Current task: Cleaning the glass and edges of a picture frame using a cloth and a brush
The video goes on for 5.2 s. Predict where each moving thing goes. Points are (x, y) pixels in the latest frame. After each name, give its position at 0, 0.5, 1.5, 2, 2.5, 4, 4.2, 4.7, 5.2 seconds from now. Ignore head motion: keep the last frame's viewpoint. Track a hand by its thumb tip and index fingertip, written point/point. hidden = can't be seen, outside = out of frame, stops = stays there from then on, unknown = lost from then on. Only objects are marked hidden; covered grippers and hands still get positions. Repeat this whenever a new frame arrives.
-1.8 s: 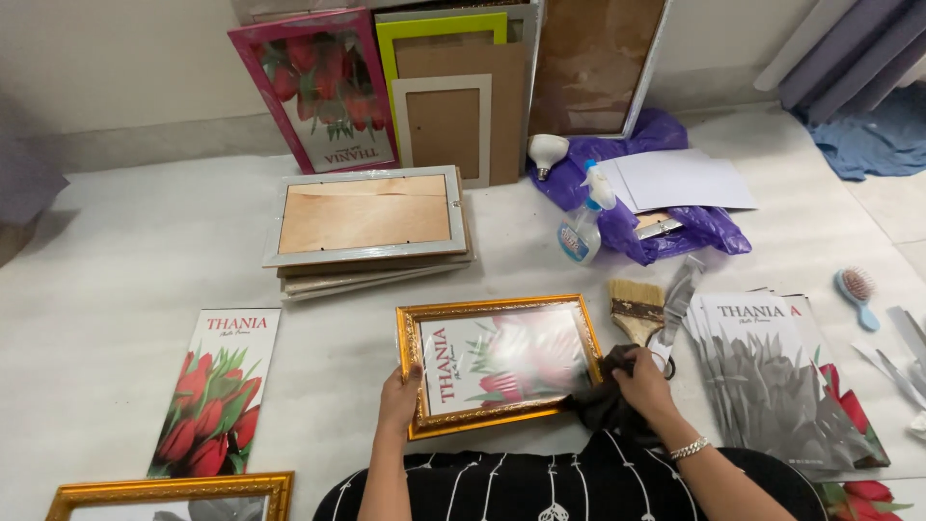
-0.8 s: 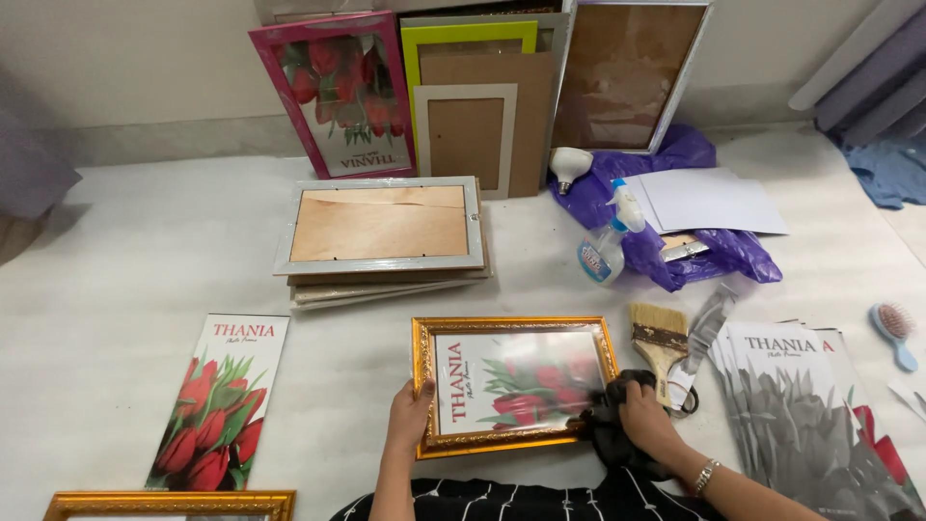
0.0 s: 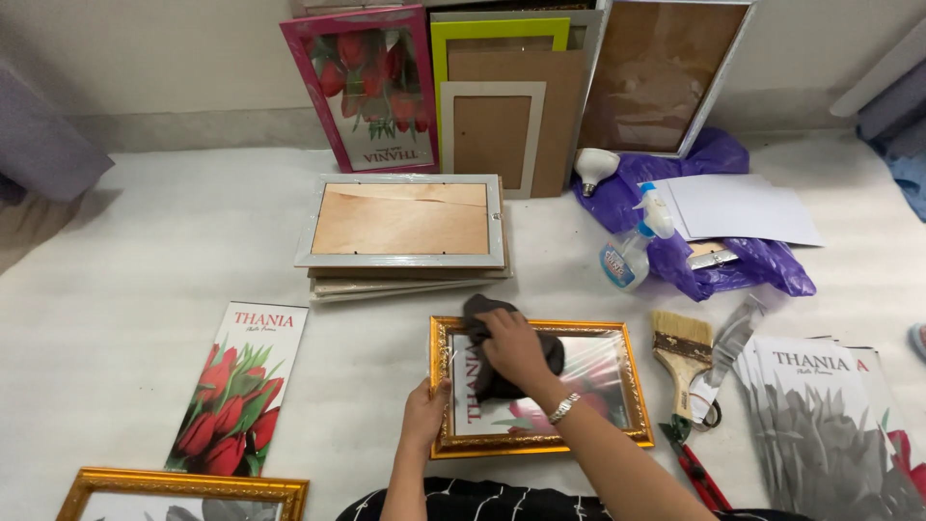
black cleaning cloth: (506, 350) (574, 369) (485, 381) (623, 427) (527, 430) (519, 392) (597, 394) (502, 390) (501, 435)
left hand: (449, 378)/(451, 397) (430, 374)/(456, 380) (426, 376)/(451, 386) (425, 378)/(451, 394) (426, 377)/(451, 392) (432, 377)/(458, 392) stops
right hand: (491, 340)/(482, 316) (547, 363)/(562, 337) (456, 381)/(454, 356) (603, 411)/(609, 391) (516, 444)/(504, 422) (498, 391)/(491, 351) (583, 369)/(586, 343) (475, 375)/(476, 342) (479, 453)/(468, 422)

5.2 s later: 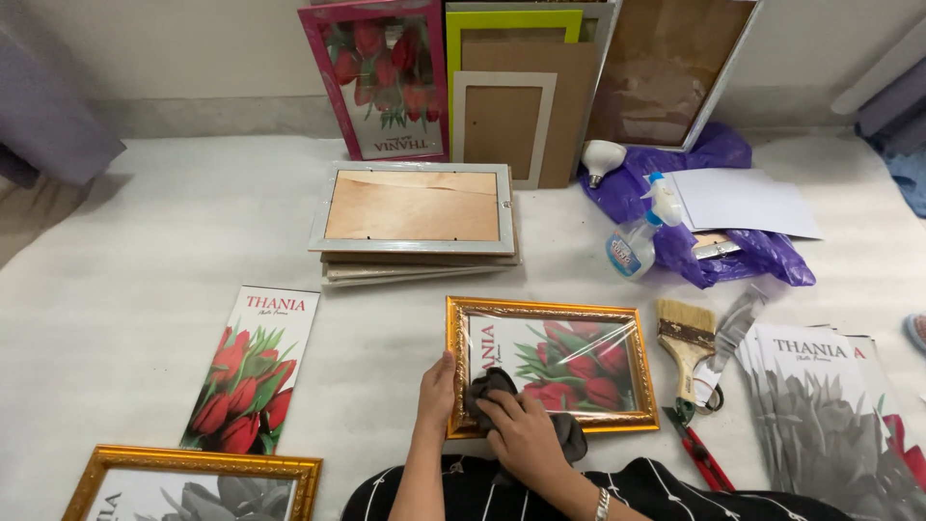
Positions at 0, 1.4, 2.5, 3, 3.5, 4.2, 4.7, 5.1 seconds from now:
black cleaning cloth: (514, 414) (607, 401) (635, 423) (628, 360) (651, 401) (647, 410) (645, 425) (632, 430)
right hand: (492, 430)/(482, 401) (604, 386)/(581, 370) (635, 407)/(615, 396) (624, 342)/(614, 320) (650, 364)/(643, 345) (647, 371)/(646, 358) (644, 391)/(645, 369) (610, 427)/(592, 417)

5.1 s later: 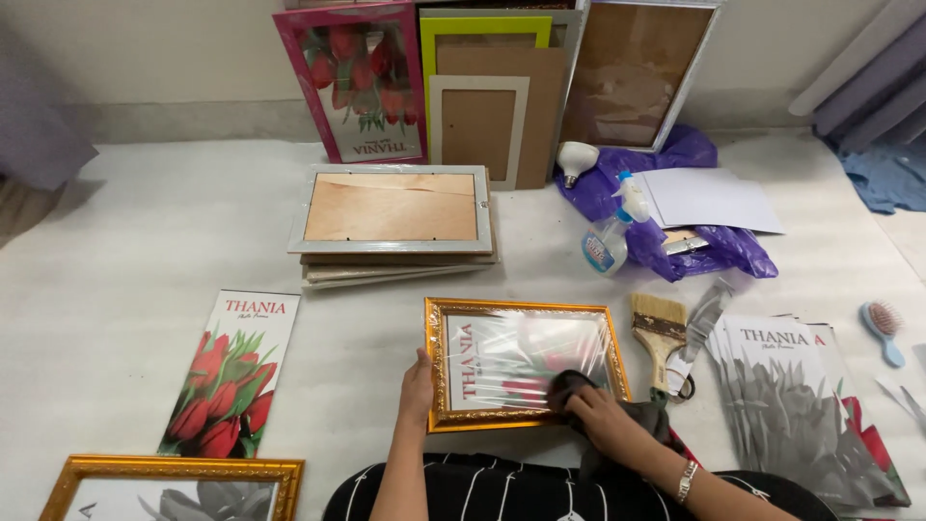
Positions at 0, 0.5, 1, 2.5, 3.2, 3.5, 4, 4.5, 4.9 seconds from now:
black cleaning cloth: (608, 421) (463, 400) (473, 341) (495, 346) (606, 357) (598, 362) (473, 344) (604, 371) (541, 372)
left hand: (420, 349)/(445, 362) (409, 358)/(452, 355) (437, 359)/(454, 371) stops
right hand: (586, 419)/(569, 409) (445, 396)/(432, 373) (446, 299)/(442, 282) (476, 315)/(476, 291) (598, 330)/(594, 307) (594, 333)/(596, 315) (447, 323)/(439, 298) (590, 354)/(580, 326) (515, 349)/(523, 321)

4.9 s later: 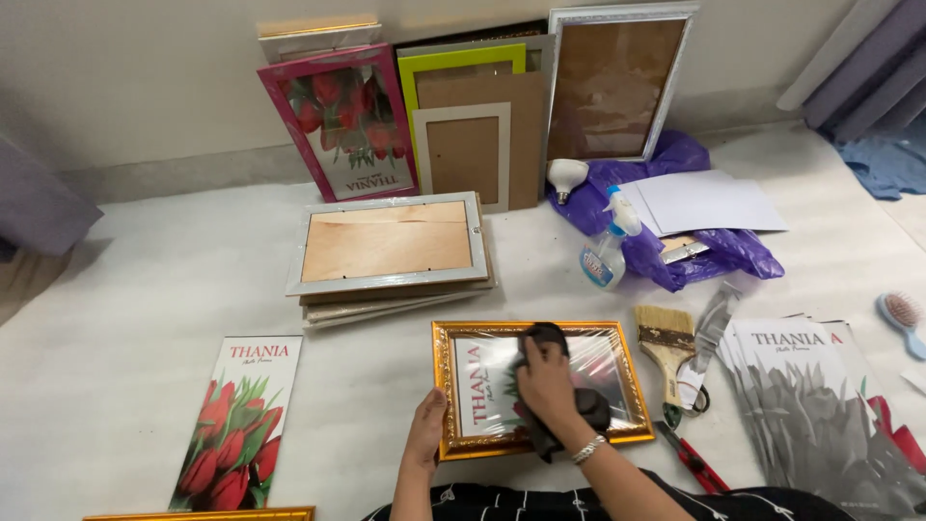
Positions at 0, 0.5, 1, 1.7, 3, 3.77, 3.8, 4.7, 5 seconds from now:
black cleaning cloth: (553, 391) (615, 422) (496, 430) (513, 431) (466, 399) (474, 420) (476, 429) (501, 440) (489, 378)
left hand: (441, 390)/(460, 391) (433, 392)/(455, 391) (424, 394)/(452, 396) (429, 392)/(454, 390) (411, 389)/(456, 385) (418, 390)/(460, 398) (417, 391)/(457, 400) (427, 389)/(461, 401) (427, 390)/(457, 388)
right hand: (523, 369)/(529, 339) (605, 401)/(592, 380) (464, 452)/(445, 413) (489, 437)/(476, 408) (439, 386)/(434, 356) (443, 407)/(435, 379) (445, 423)/(438, 393) (488, 448)/(473, 424) (472, 355)/(467, 324)

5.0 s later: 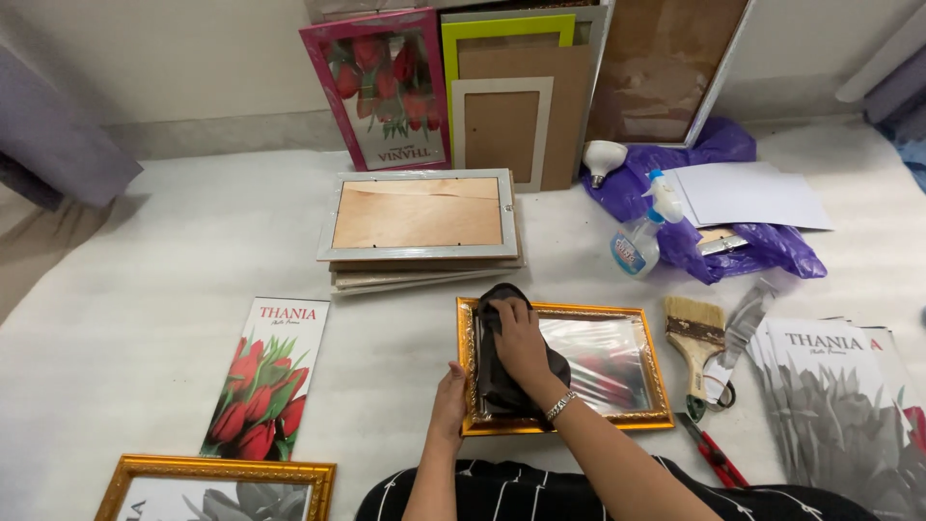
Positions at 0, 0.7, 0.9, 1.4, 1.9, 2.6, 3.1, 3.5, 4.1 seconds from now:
black cleaning cloth: (514, 356) (566, 356) (569, 402) (603, 358) (628, 362) (644, 354) (651, 422) (521, 412) (532, 409)
right hand: (497, 332)/(494, 301) (553, 335)/(546, 311) (553, 401)/(536, 389) (598, 344)/(579, 330) (631, 342)/(609, 329) (640, 334)/(629, 318) (639, 416)/(625, 408) (501, 421)/(488, 401) (521, 403)/(510, 371)

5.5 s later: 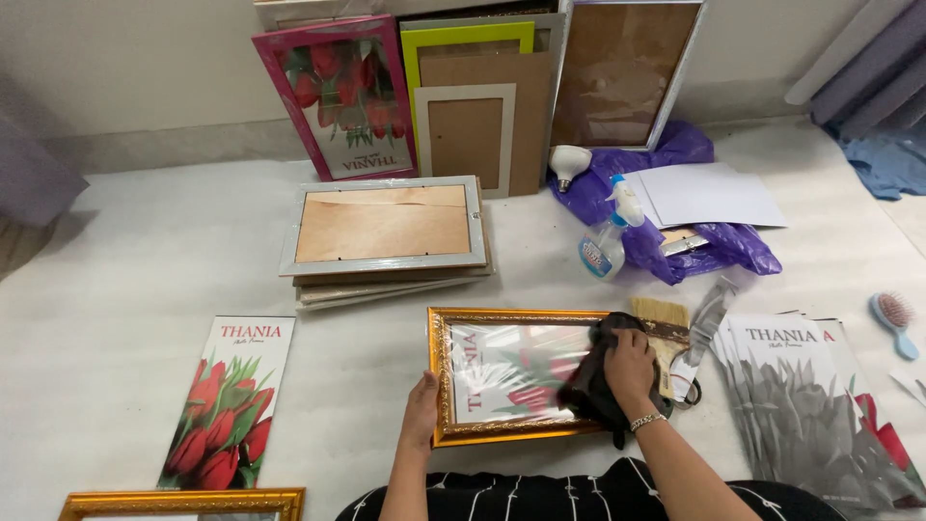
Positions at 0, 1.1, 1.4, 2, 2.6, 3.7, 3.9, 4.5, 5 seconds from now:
gold picture frame with red tulip insert: (530, 375) (532, 378) (532, 380) (538, 392) (538, 383) stops
black cleaning cloth: (608, 376) (511, 400) (525, 407) (605, 393) (501, 416) (610, 406) (607, 404) (558, 420) (576, 402)
left hand: (428, 372)/(453, 375) (428, 373)/(451, 381) (428, 381)/(449, 381) (445, 406)/(466, 394) (441, 409)/(465, 403) (435, 410)/(464, 401) stops
right hand: (612, 352)/(617, 332) (500, 387)/(494, 351) (516, 397)/(500, 365) (600, 390)/(596, 357) (484, 425)/(466, 393) (616, 407)/(597, 396) (602, 398)/(593, 381) (551, 424)/(528, 413) (559, 399)/(557, 377)

